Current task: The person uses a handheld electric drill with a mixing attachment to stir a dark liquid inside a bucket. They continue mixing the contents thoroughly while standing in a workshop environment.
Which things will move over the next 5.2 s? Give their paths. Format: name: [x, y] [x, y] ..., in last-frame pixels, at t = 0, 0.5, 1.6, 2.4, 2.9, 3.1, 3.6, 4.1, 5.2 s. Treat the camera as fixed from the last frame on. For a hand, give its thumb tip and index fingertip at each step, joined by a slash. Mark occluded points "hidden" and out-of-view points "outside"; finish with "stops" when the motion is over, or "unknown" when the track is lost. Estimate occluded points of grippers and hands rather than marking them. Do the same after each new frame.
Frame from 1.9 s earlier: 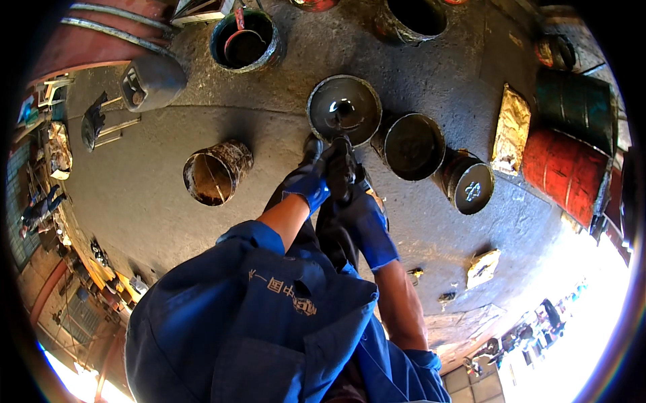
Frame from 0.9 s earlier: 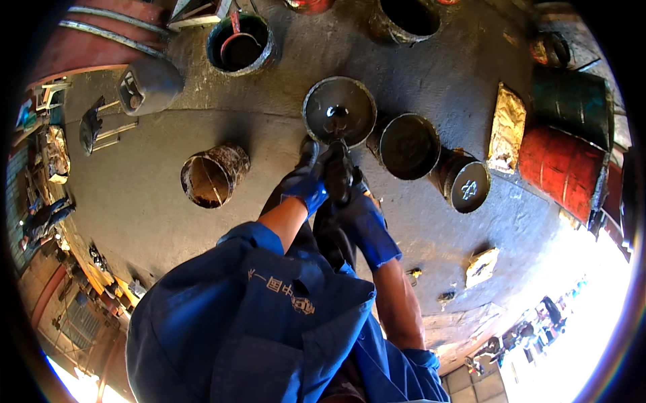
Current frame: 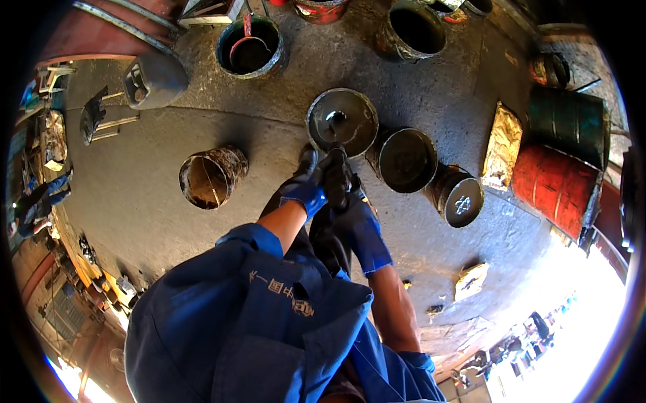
black electric drill with mixing attachment: [338, 177] [338, 180] [338, 183] [340, 182] [339, 183] [341, 182] [340, 184] [344, 187] [347, 191]
left hand: [333, 157]/[328, 166] [334, 155]/[327, 168] [333, 156]/[328, 170] [338, 159]/[331, 170] [328, 164]/[325, 172] [332, 166]/[329, 171] [326, 176]/[327, 178] [336, 165]/[332, 170] [336, 169]/[333, 177]
right hand: [335, 211]/[339, 204] [335, 209]/[341, 203] [338, 210]/[345, 205] [337, 212]/[340, 207] [335, 212]/[340, 204] [337, 211]/[341, 204] [336, 214]/[342, 203] [340, 213]/[346, 204] [347, 219]/[351, 214]

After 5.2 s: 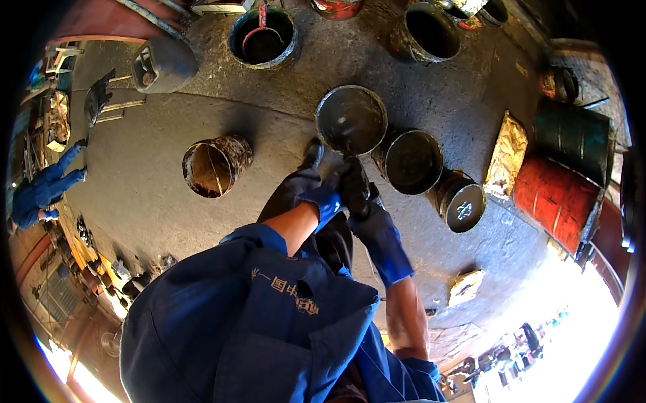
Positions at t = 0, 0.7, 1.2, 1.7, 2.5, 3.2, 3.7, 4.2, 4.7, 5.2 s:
left hand: [344, 165]/[340, 172] [350, 162]/[346, 177] [352, 164]/[347, 178] [362, 165]/[355, 177] [364, 161]/[357, 172] [360, 160]/[351, 166] [362, 161]/[355, 168] [361, 160]/[355, 169] [362, 163]/[354, 172] [359, 163]/[350, 171]

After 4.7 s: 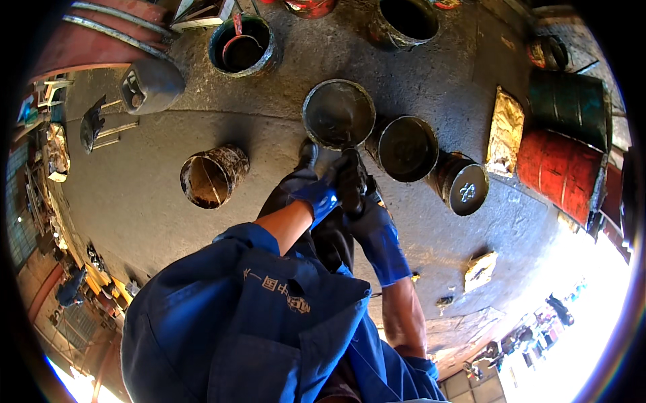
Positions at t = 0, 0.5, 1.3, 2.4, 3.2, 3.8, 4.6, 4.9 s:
right hand: [343, 215]/[351, 204] [344, 213]/[351, 204] [342, 213]/[350, 201] [340, 228]/[351, 206] [348, 213]/[354, 203] [340, 221]/[352, 202] stops

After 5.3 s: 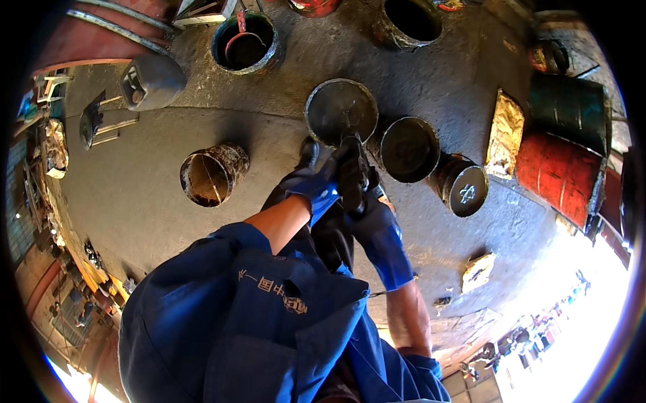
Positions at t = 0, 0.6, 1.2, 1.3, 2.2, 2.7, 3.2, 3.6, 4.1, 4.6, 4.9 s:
left hand: [352, 144]/[346, 158] [340, 151]/[335, 163] [350, 150]/[342, 163] [349, 150]/[342, 163] [350, 155]/[343, 170] [347, 157]/[341, 172] [342, 155]/[336, 170] [338, 151]/[332, 165] [344, 151]/[337, 164] stops

